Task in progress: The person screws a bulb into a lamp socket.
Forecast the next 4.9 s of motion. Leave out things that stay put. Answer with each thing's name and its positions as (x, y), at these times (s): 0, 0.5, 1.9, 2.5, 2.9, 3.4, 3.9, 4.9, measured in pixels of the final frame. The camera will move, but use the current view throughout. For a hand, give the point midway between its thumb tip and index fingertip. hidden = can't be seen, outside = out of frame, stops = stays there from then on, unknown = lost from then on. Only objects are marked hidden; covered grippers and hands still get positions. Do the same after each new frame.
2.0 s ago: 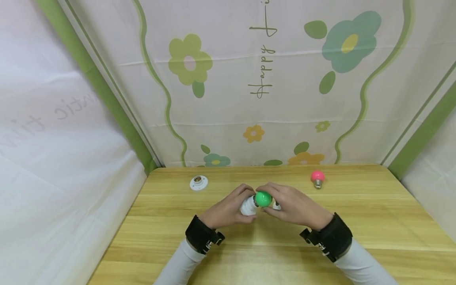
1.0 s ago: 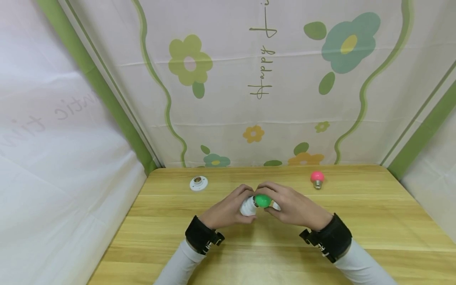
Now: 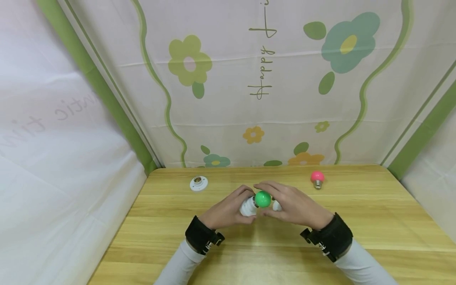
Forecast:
white lamp socket: (247, 207) (247, 207) (249, 208) (251, 207) (255, 210) stops

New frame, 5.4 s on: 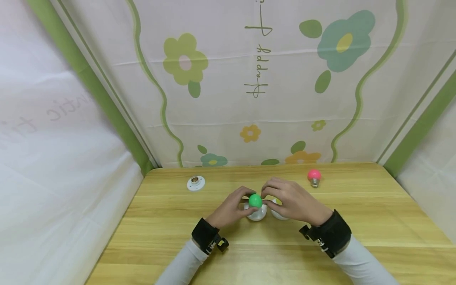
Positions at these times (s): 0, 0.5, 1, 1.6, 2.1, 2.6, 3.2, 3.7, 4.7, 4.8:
left hand: (258, 204) (259, 205) (258, 203) (257, 202) (255, 199) (246, 191) (229, 182) (216, 176) (198, 177) (197, 178)
right hand: (263, 204) (263, 205) (262, 205) (263, 205) (263, 204) (266, 199) (275, 192) (286, 186) (292, 184) (293, 183)

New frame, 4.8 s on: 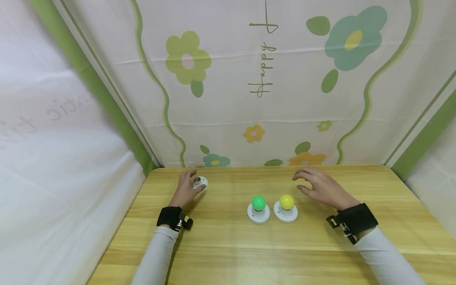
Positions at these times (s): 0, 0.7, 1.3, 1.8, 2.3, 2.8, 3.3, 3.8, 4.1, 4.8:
right hand: (298, 185) (305, 182) (314, 176) (321, 179) (320, 180) (320, 179) (319, 179) (316, 179) stops

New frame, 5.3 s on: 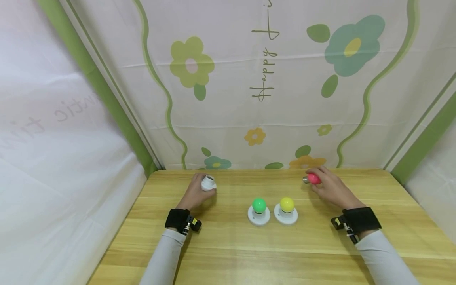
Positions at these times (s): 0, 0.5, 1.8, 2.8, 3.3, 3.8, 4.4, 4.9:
white lamp socket: (208, 184) (214, 185) (220, 185) (227, 188) (229, 189) (233, 191) (235, 193) (238, 195)
pink light bulb: (313, 179) (310, 178) (303, 178) (297, 178) (293, 181) (289, 183) (285, 185) (282, 189)
left hand: (212, 185) (218, 186) (224, 187) (232, 190) (235, 191) (239, 193) (242, 195) (244, 199)
right hand: (311, 180) (307, 179) (301, 180) (295, 181) (291, 184) (287, 187) (284, 189) (281, 192)

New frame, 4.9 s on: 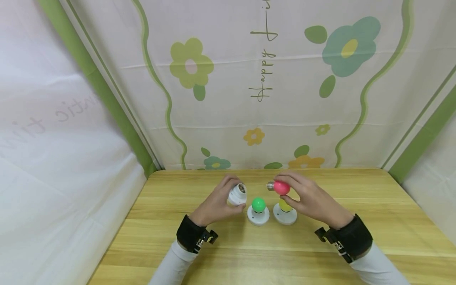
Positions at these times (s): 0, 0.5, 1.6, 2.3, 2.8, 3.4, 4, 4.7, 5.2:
white lamp socket: (237, 195) (240, 197) (246, 204) (249, 208) (249, 209) stops
pink light bulb: (281, 188) (277, 189) (268, 198) (266, 202) stops
left hand: (244, 198) (247, 201) (255, 210) (257, 211) (258, 214) stops
right hand: (280, 191) (277, 194) (268, 202) (263, 205) (263, 205) (263, 205) (264, 210) (263, 208) (262, 205)

